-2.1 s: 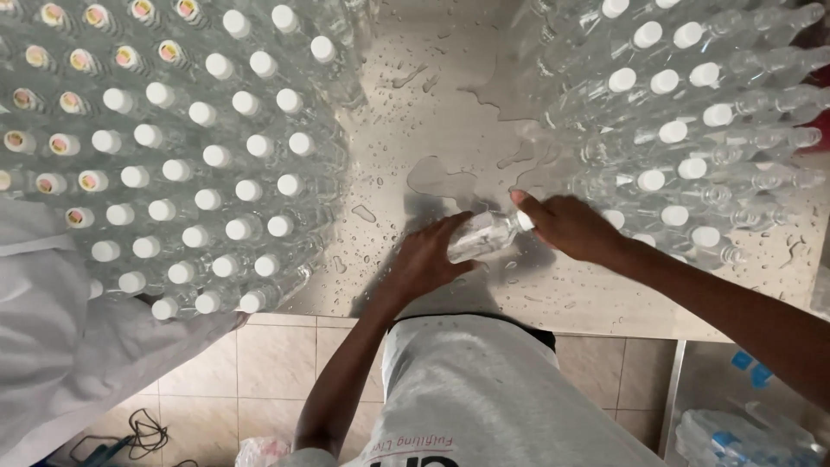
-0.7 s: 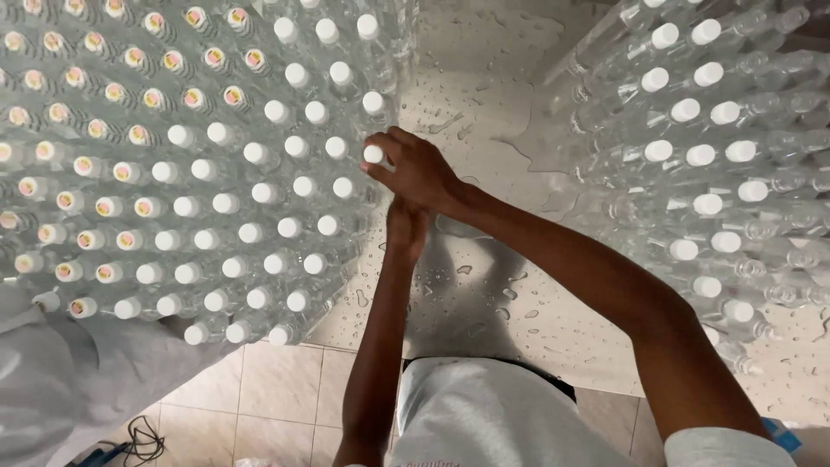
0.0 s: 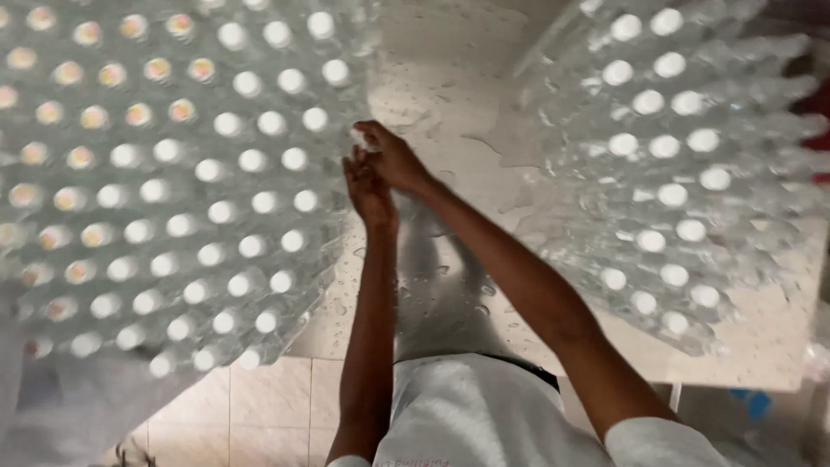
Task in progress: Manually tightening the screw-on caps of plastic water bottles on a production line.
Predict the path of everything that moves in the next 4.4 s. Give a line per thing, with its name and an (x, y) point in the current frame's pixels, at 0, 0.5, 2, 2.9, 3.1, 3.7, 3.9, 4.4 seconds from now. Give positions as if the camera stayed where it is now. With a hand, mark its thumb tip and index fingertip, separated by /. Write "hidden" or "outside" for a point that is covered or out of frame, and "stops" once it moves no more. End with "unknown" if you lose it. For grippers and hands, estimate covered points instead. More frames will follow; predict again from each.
clear water bottle with white cap: hidden (586, 160) (472, 276) (494, 298) (489, 307) (458, 301) (458, 223) (379, 96)
left hand: (368, 167)/(341, 161) (447, 240)/(434, 211) (489, 292)/(482, 267) (476, 335)/(485, 283) (474, 352)/(493, 311) (450, 339)/(461, 309) (455, 254)/(436, 213) (435, 196)/(400, 160)
right hand: (365, 159)/(355, 125) (583, 161)/(622, 122) (528, 244)/(511, 220) (527, 273)/(569, 304) (529, 281)/(560, 301) (495, 248)/(516, 263) (481, 178)/(505, 204) (355, 65)/(363, 43)

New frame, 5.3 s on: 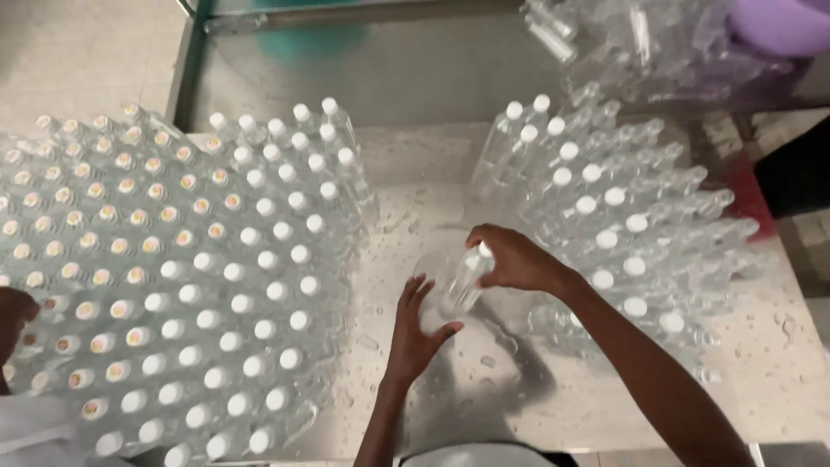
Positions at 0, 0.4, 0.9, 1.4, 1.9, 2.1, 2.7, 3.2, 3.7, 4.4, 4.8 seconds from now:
clear water bottle with white cap: (466, 279) (468, 384) (455, 373) (455, 388) (445, 395) (435, 357) (368, 252) (352, 231) stops
clear water bottle with white cap: hidden hidden hidden hidden hidden hidden hidden (529, 161) (476, 273) (451, 343) (456, 333)
left hand: (460, 327)/(434, 285) (485, 389)/(474, 349) (463, 363)/(470, 355) (470, 399)/(476, 372) (428, 418)/(480, 420) (446, 391)/(456, 360) (405, 272)/(374, 252) (428, 317)/(413, 298) (468, 323)/(444, 281) (453, 341)/(470, 331) (462, 365)/(455, 325)
right hand: (478, 283)/(471, 249) (461, 344)/(455, 295) (489, 314)/(476, 296) (480, 319)/(481, 315) (497, 381)/(487, 342) (480, 302)/(501, 312) (351, 242)/(354, 228) (510, 163)/(533, 121) (498, 281)/(488, 243) (474, 291)/(460, 276) (475, 293)/(511, 313)

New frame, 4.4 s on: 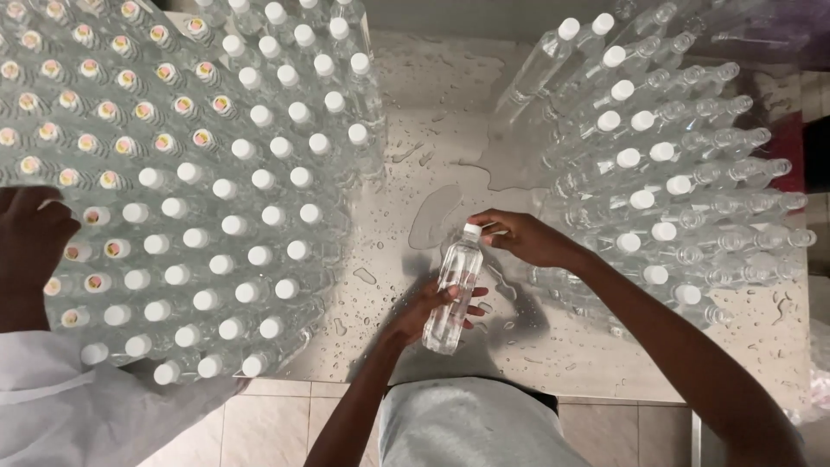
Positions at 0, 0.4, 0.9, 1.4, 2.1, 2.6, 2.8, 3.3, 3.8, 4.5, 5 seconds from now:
clear water bottle with white cap: (454, 291) (462, 281) (441, 352) (448, 257) (350, 189) stops
clear water bottle with white cap: hidden hidden hidden hidden hidden (544, 155) (485, 240) (454, 305) (476, 297) (469, 348) (438, 277)
left hand: (457, 289)/(474, 279) (464, 314)/(461, 272) (432, 356)/(477, 364) (445, 282)/(426, 248) (417, 276)/(397, 254) (439, 286)/(420, 260) (468, 306)/(438, 251) (467, 312)/(464, 295) (489, 321)/(484, 277) (454, 366)/(479, 362) (442, 293)/(436, 254)
right hand: (487, 241)/(473, 222) (486, 241)/(520, 267) (499, 343)/(498, 300) (456, 224)/(484, 249) (424, 170)/(428, 156) (551, 172)/(559, 141) (507, 249)/(501, 207) (474, 270)/(469, 240) (519, 256)/(505, 247) (539, 313)/(544, 284) (471, 240)/(487, 261)

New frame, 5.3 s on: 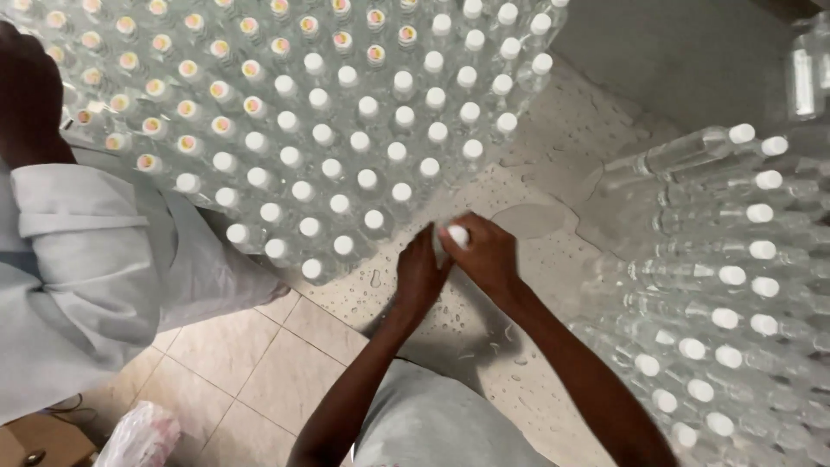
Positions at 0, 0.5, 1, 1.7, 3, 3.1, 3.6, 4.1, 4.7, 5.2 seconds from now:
clear water bottle with white cap: (444, 257) (462, 209) stops
clear water bottle with white cap: hidden hidden (580, 356) (505, 318) (472, 331) (489, 310) (429, 261) (433, 223) stops
clear water bottle with white cap: hidden hidden hidden hidden hidden hidden hidden hidden (550, 339) (502, 318)
left hand: (460, 259)/(438, 227) (448, 247)/(443, 222) (540, 379)/(559, 313) (503, 322)/(500, 309) (475, 356)/(486, 326) (470, 336)/(481, 292) (442, 280)/(421, 243) (440, 246)/(440, 232) (521, 373)/(538, 309) (512, 329)/(511, 313)
right hand: (442, 230)/(456, 227) (581, 313)/(604, 300) (570, 369)/(589, 334) (563, 309)/(554, 283) (524, 307)/(537, 324) (518, 308)/(523, 311) (420, 238)/(436, 231) (633, 329)/(675, 321) (545, 362)/(561, 307) (547, 298)/(542, 269)

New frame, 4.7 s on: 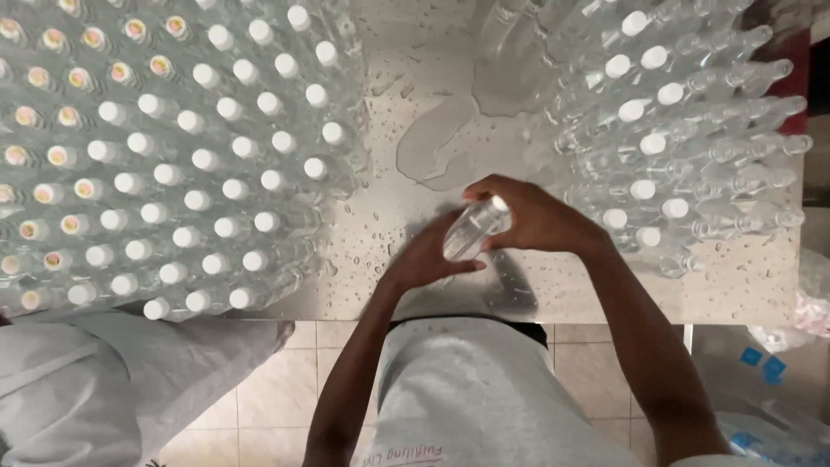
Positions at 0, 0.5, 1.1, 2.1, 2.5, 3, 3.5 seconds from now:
clear water bottle with white cap: (473, 230) (432, 236) (450, 223) (443, 238) (347, 246) (310, 227) (310, 227)
left hand: (479, 272)/(466, 208) (450, 240)/(451, 226) (453, 253)/(452, 217) (422, 263)/(431, 222) (373, 239)/(348, 231) (338, 237)/(331, 232) (506, 285)/(485, 212)
right hand: (481, 251)/(472, 195) (466, 193)/(449, 171) (473, 187)/(501, 204) (468, 212)/(488, 232) (332, 237)/(335, 218) (528, 232)/(543, 194) (533, 270)/(534, 226)

